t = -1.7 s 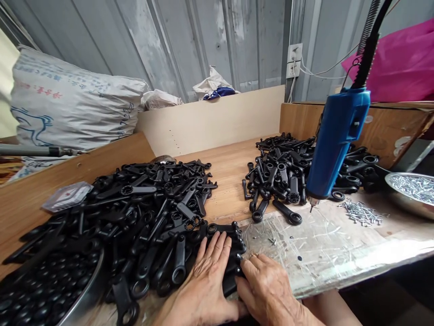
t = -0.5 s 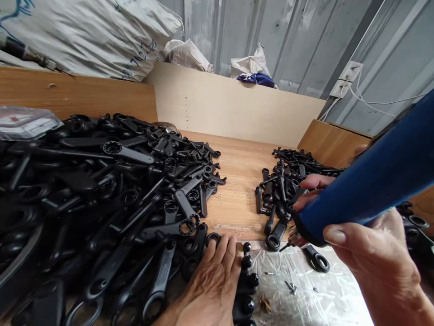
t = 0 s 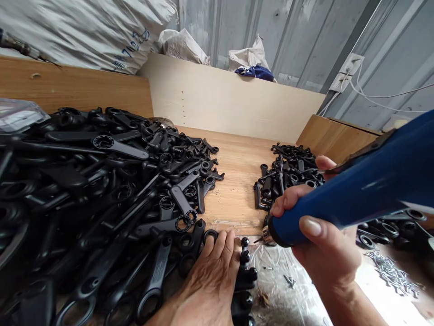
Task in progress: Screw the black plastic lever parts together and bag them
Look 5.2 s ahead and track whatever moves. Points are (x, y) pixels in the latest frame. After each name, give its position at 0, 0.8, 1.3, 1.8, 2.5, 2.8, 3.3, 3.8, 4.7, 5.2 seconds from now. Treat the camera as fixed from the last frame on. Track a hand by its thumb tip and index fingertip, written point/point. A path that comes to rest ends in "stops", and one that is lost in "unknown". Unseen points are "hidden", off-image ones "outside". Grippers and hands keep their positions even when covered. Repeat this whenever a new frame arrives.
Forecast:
blue electric screwdriver: (359, 186) (355, 186) (345, 183) (346, 195) (370, 191) (368, 190) (358, 189) (359, 197) (367, 191) (361, 192)
left hand: (227, 262)/(238, 244) (229, 265)/(237, 241) (229, 266)/(239, 243) outside/(252, 241) outside/(244, 241) outside/(249, 242) outside/(252, 241) outside/(250, 239) outside/(244, 241) outside/(246, 239)
right hand: (296, 213)/(319, 162) (284, 215)/(304, 169) (267, 212)/(294, 172) (258, 223)/(280, 190) (303, 224)/(314, 175) (297, 222)/(308, 179) (280, 224)/(294, 183) (281, 235)/(301, 181) (314, 239)/(310, 174) (298, 241)/(301, 183)

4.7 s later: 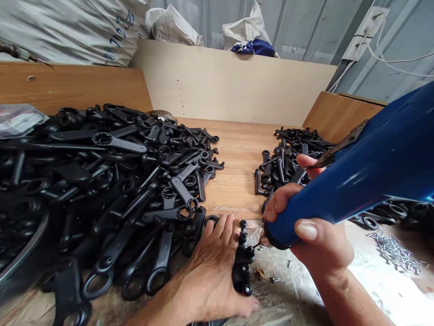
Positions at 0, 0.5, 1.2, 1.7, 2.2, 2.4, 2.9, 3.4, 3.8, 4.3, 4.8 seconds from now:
blue electric screwdriver: (359, 172) (345, 176) hidden hidden hidden hidden hidden hidden hidden hidden hidden
left hand: (249, 314)/(244, 225) (252, 312)/(245, 223) (259, 307)/(247, 226) (258, 308)/(246, 226) (258, 309)/(247, 229) (259, 309)/(246, 227) (264, 319)/(240, 220) (263, 314)/(242, 222) (264, 320)/(241, 223) stops
right hand: (295, 222)/(302, 158) (278, 224)/(291, 167) (257, 263)/(276, 181) (318, 265)/(304, 165) (304, 262)/(299, 164) (303, 275)/(299, 167) (267, 280)/(278, 185) (291, 296)/(290, 175) unknown

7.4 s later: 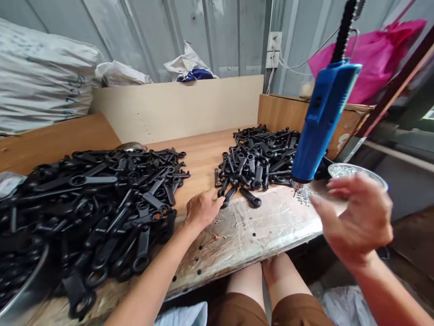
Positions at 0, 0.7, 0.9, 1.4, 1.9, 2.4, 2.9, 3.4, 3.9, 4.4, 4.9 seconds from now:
black plastic lever: hidden (185, 232) (185, 234) (187, 230) (198, 222) (196, 224) (193, 226) stops
black plastic lever: (251, 197) (243, 212) (240, 217) (189, 248) (202, 238) (196, 240) (189, 242) stops
black plastic lever: (229, 196) (229, 196) (229, 196) (229, 196) (212, 193) (195, 191) (197, 214) (199, 220) stops
black plastic lever: (217, 177) (217, 177) (217, 177) (217, 177) (217, 177) (217, 177) (212, 181) (207, 184) (200, 204) (201, 209) (200, 209)
left hand: (220, 198)/(218, 202) (175, 241)/(183, 236) (174, 252)/(185, 248) (182, 245)/(188, 241) (192, 248)/(204, 232) (189, 198)/(197, 198) (190, 213)/(194, 217) (189, 198)/(196, 199) (190, 204)/(191, 211) (191, 210)/(200, 211) (187, 199)/(193, 200)

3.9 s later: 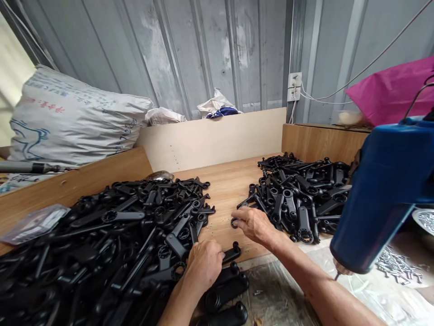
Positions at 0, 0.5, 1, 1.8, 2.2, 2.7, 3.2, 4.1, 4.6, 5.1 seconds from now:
black plastic lever: (230, 254) (231, 261) (231, 261) (231, 261) (232, 264) stops
black plastic lever: (236, 221) (233, 217) (238, 221) (229, 247) (229, 253) stops
left hand: (219, 253)/(220, 263) (221, 263)/(231, 266) (216, 246)/(222, 248) (213, 257)/(224, 253) (216, 260)/(228, 258) (216, 244)/(224, 249) (221, 256)/(228, 258) (221, 259)/(231, 258) (218, 261)/(229, 262) (221, 264)/(228, 265)
right hand: (235, 226)/(233, 226) (231, 224)/(236, 219) (236, 221)/(238, 218) (273, 283)/(264, 292) (273, 300)/(268, 317) (272, 302)/(268, 311) (247, 237)/(239, 241) (237, 244)/(234, 252) (268, 287)/(273, 312) (280, 320)/outside

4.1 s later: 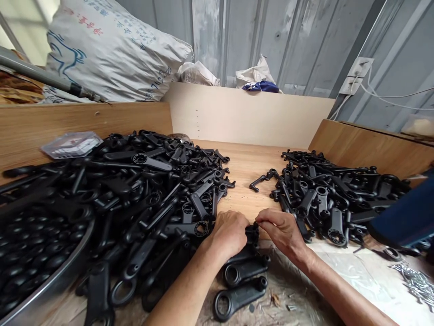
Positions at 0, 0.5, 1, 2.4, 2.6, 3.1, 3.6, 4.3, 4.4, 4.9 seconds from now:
right hand: (260, 221)/(255, 228) (291, 270)/(295, 293) (296, 301)/(293, 319) (317, 271)/(313, 296) (319, 290)/(318, 317) (286, 266)/(284, 276) (272, 253)/(264, 258) (289, 321)/outside (287, 317)/outside (288, 266)/(289, 285)

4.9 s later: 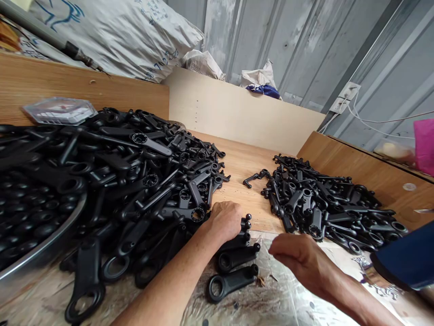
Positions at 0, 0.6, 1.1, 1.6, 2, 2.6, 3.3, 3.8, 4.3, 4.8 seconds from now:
right hand: (276, 252)/(275, 269) (252, 233)/(247, 242) (285, 273)/(284, 295) (272, 287)/(276, 307) (268, 270)/(261, 280) (269, 278)/(260, 283) (250, 303)/(243, 316) (243, 319)/outside (276, 304)/outside (245, 304)/outside

